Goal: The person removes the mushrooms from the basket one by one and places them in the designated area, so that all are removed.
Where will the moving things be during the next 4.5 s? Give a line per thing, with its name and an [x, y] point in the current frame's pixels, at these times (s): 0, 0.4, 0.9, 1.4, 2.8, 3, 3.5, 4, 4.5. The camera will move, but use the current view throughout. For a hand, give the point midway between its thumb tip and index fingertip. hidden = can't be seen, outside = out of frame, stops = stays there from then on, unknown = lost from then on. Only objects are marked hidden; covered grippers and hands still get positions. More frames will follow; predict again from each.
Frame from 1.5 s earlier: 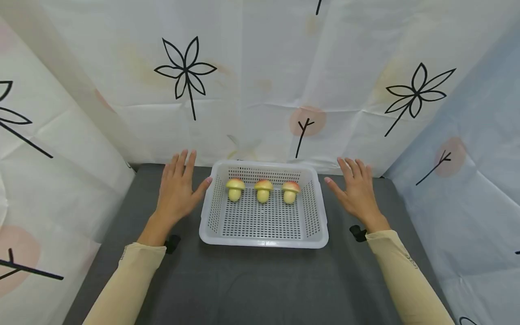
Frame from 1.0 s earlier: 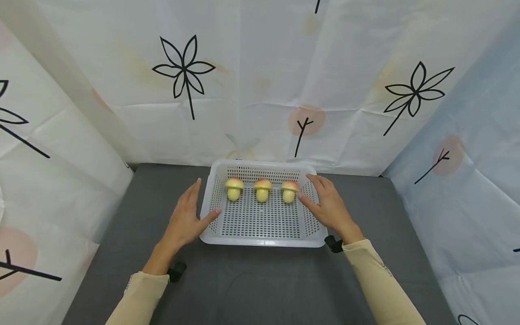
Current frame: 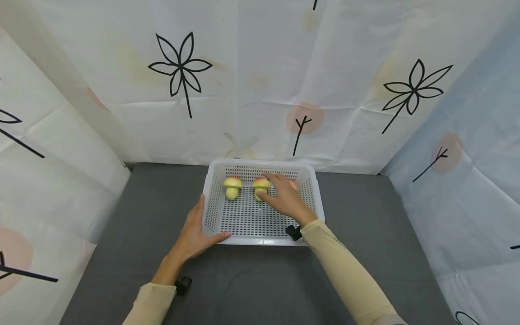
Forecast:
right hand: [258, 184] [249, 178] [239, 182] [233, 184] [226, 191] [226, 190] [225, 189] [224, 190] [224, 193]

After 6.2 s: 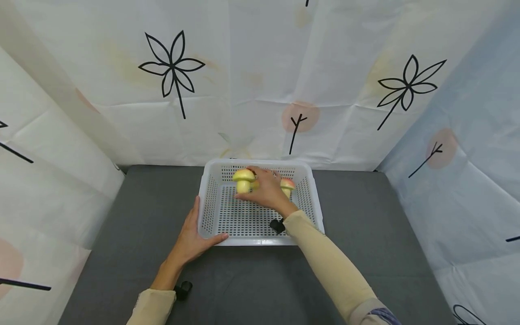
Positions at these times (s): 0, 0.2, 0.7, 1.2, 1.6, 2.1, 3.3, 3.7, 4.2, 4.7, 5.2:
yellow toy mushroom with reddish cap: [244, 180] [250, 178] [268, 176] [281, 174] [294, 173] [315, 172] [329, 189] [326, 192] stops
right hand: [239, 182] [246, 181] [265, 178] [278, 177] [292, 175] [313, 174] [329, 191] [327, 194] stops

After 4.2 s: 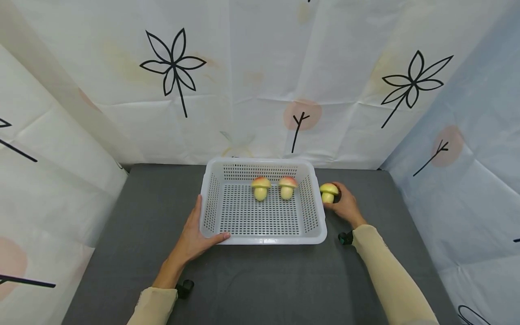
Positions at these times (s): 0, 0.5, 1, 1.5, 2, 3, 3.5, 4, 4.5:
right hand: [329, 194] [329, 194] [329, 193] [329, 193] [329, 193] [330, 179] [320, 172] [301, 172] [282, 174]

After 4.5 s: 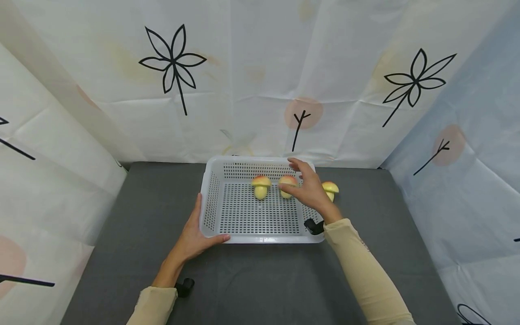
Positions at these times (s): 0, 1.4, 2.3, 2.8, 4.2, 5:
right hand: [282, 173] [257, 183] [257, 187] [257, 191] [254, 186] [260, 185]

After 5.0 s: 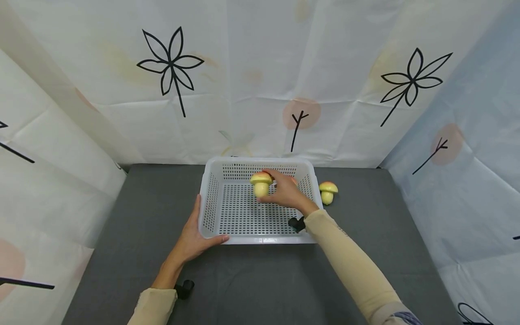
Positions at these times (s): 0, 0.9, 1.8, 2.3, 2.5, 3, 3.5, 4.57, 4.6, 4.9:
yellow toy mushroom with reddish cap: [261, 183] [278, 183] [306, 180] [325, 179] [331, 180] [345, 182] [349, 189] [346, 193] stops
right hand: [259, 186] [274, 186] [304, 184] [323, 181] [329, 182] [344, 184] [348, 190] [346, 195] stops

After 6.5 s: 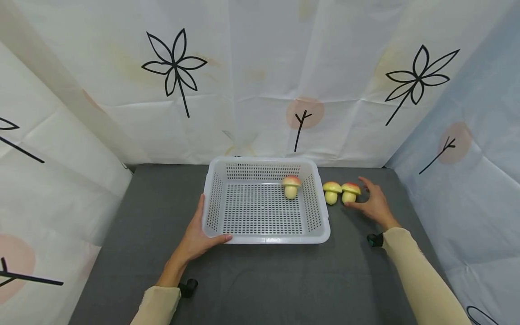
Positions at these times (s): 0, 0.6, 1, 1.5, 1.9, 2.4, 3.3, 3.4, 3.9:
right hand: [353, 191] [352, 184] [347, 180] [335, 177] [324, 175] [310, 174] [284, 176] [283, 176] [280, 179]

